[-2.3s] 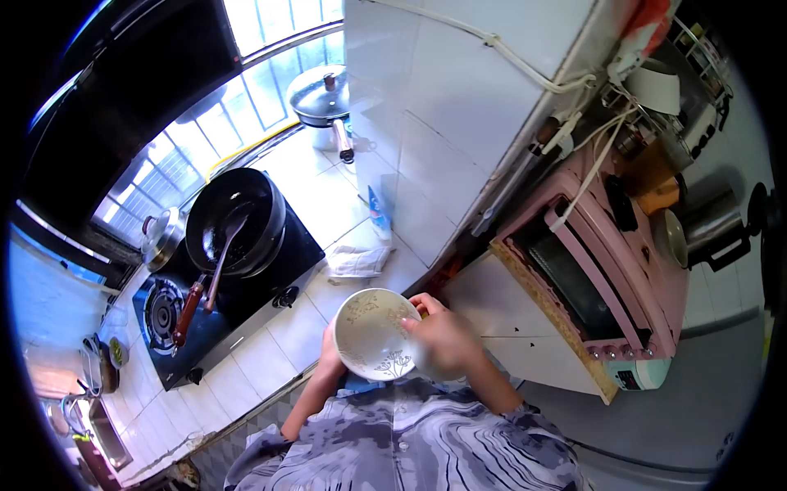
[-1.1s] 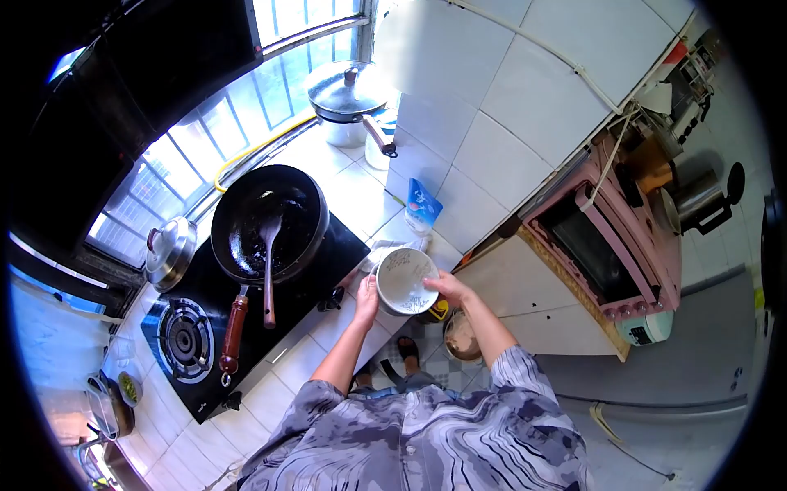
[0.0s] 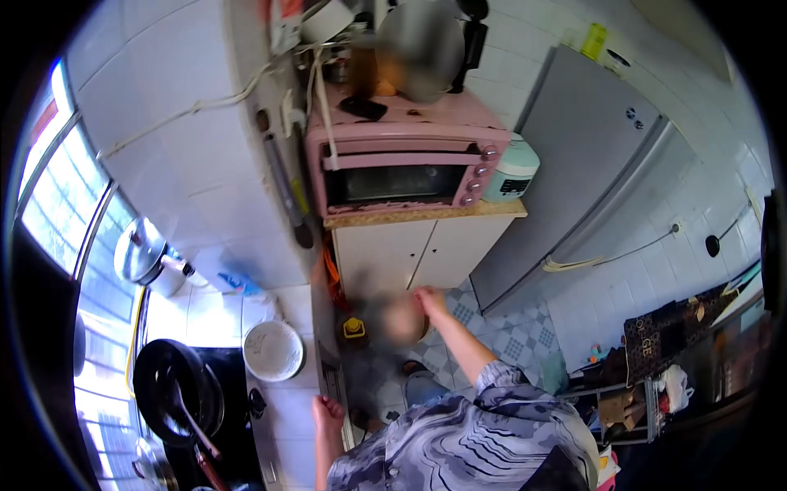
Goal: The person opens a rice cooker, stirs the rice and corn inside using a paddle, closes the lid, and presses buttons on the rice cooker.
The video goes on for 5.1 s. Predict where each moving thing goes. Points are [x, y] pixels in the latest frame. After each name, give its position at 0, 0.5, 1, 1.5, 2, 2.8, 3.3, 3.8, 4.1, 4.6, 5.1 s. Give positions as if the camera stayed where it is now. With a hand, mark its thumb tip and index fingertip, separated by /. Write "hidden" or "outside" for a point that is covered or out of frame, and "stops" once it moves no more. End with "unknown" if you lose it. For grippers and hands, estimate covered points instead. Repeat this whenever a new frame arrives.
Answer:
left hand: [321, 394]/[323, 401] [415, 318]/[419, 323] [462, 275]/[466, 284] [458, 198]/[460, 201] [389, 11]/[379, 3] [383, 12]/[374, 12] [463, 7]/outside [454, 135]/[451, 130] [433, 260]/[431, 254] [440, 350]/[436, 345] [440, 279]/[441, 272]
right hand: [417, 285]/[415, 289] [518, 139]/[523, 131] [512, 139]/[517, 131] [504, 133]/[503, 128] [505, 134]/[512, 129] [504, 129]/[513, 128] [539, 138]/[539, 137] [538, 154]/[532, 158] [503, 103]/[495, 107] [390, 49]/[372, 72] [406, 89]/[405, 101]

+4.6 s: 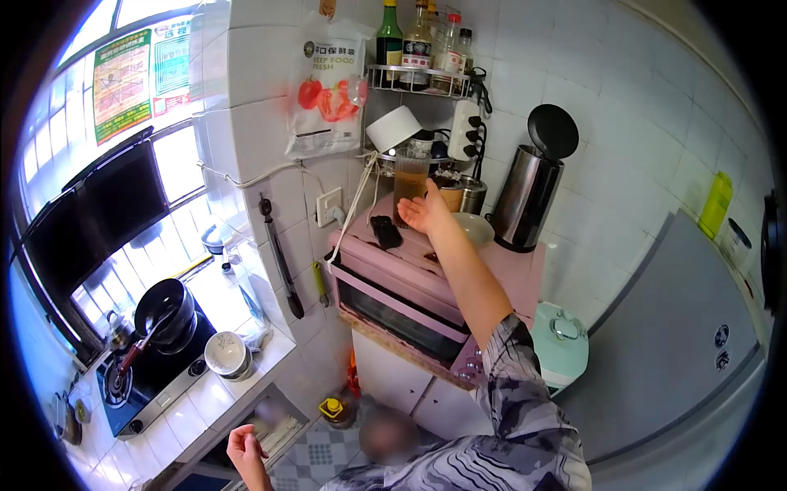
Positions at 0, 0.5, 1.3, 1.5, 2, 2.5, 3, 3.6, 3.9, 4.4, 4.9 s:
brown wooden rice paddle: [445, 179] [445, 179] [445, 179] [445, 179] [460, 170] [419, 356] [398, 383] [461, 281] [518, 245] [500, 236] [501, 237]
left hand: [249, 434]/[251, 430] [298, 402]/[304, 399] [345, 400]/[348, 393] [353, 397]/[357, 389] [320, 422]/[309, 409] [401, 404]/[411, 400] [406, 424]/[416, 426] [457, 317]/[453, 331] [522, 274]/[511, 285] [509, 267]/[502, 279] [510, 267]/[506, 278]
right hand: [427, 177]/[412, 198] [413, 227]/[409, 240] [422, 252]/[426, 256] [433, 207]/[422, 218] [454, 187]/[443, 196] [441, 399]/[424, 398] [412, 428]/[411, 415] [427, 431]/[425, 424] [516, 415]/[513, 415] [567, 374]/[572, 368] [565, 376]/[568, 370]

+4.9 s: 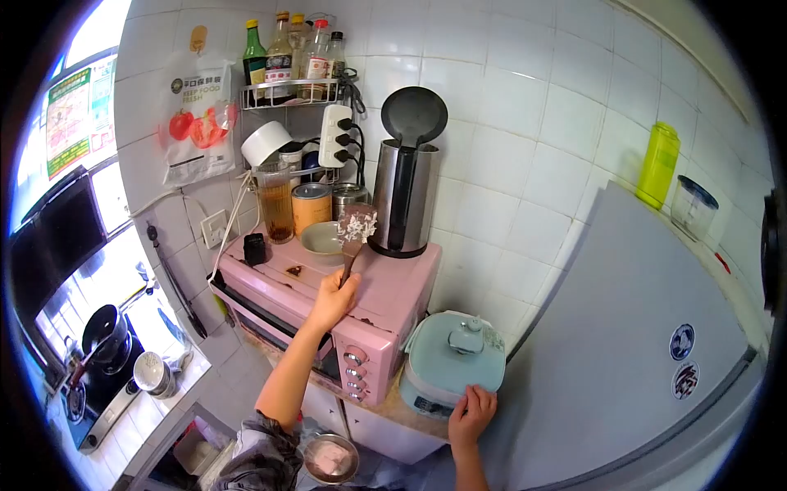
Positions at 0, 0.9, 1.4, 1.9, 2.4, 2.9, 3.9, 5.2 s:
right hand: [464, 398]/[469, 390] [465, 401]/[470, 391] [463, 402]/[468, 390] [465, 403]/[471, 390] [464, 404]/[469, 390] [464, 404]/[466, 391] [463, 402]/[467, 387] [445, 340]/[470, 331]

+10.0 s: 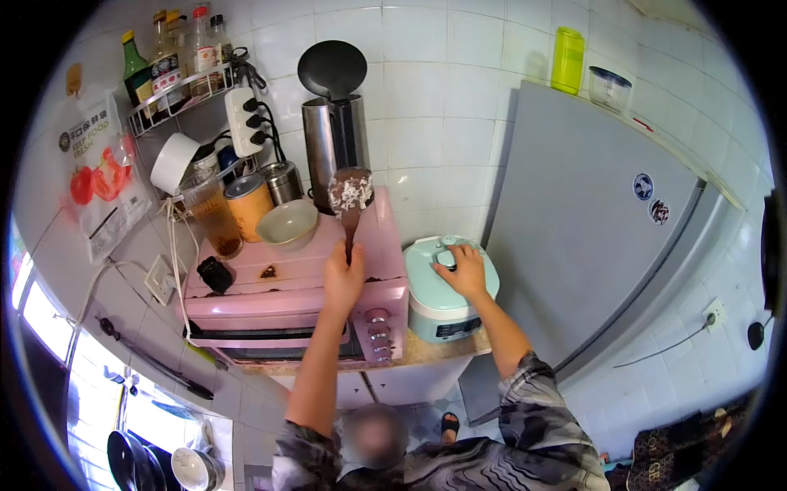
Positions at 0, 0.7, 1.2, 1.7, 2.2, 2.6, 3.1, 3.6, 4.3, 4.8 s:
brown wooden rice paddle: [350, 211] [430, 227] [437, 229] stops
left hand: [358, 245]/[354, 251] [416, 232]/[411, 232] [426, 234]/[418, 232] [426, 237]/[421, 238] stops

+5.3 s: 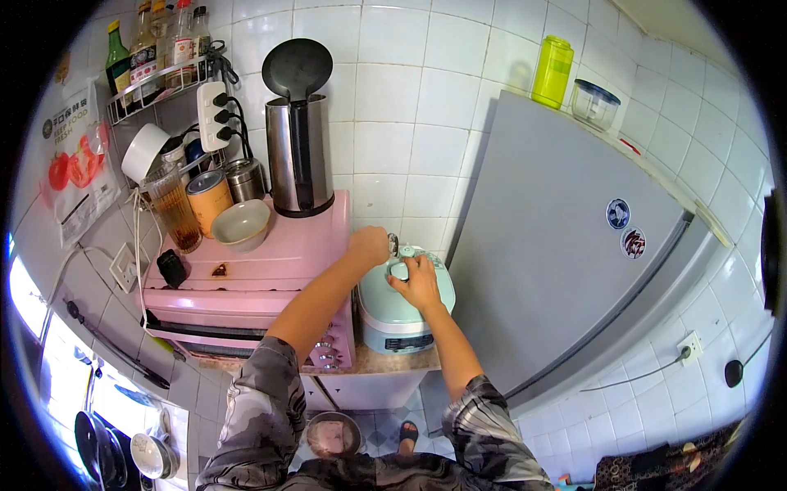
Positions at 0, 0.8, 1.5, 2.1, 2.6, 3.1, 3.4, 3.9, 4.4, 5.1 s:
brown wooden rice paddle: [391, 243] [391, 245] [395, 244] [369, 194] [358, 185] [362, 187] [361, 189] [366, 192] [365, 197] [383, 210]
mint green rice cooker lid: [405, 284] [405, 284] [405, 286] [401, 286] [415, 217] [410, 206] [409, 216] [405, 223] [392, 228] [400, 213]
left hand: [380, 250]/[377, 248] [379, 252]/[377, 249] [382, 251]/[380, 248] [359, 222]/[354, 221] [352, 213]/[346, 214] [350, 213]/[345, 212] [348, 215]/[342, 214] [352, 217]/[348, 216] [353, 219]/[348, 220] [387, 241]/[375, 230]
right hand: [391, 278]/[406, 261] [391, 278]/[407, 261] [388, 272]/[411, 263] [393, 280]/[409, 263] [424, 207]/[435, 197] [408, 226]/[409, 210] [415, 234]/[409, 220] [417, 246]/[405, 234] [411, 245]/[390, 233] [384, 226]/[375, 236]

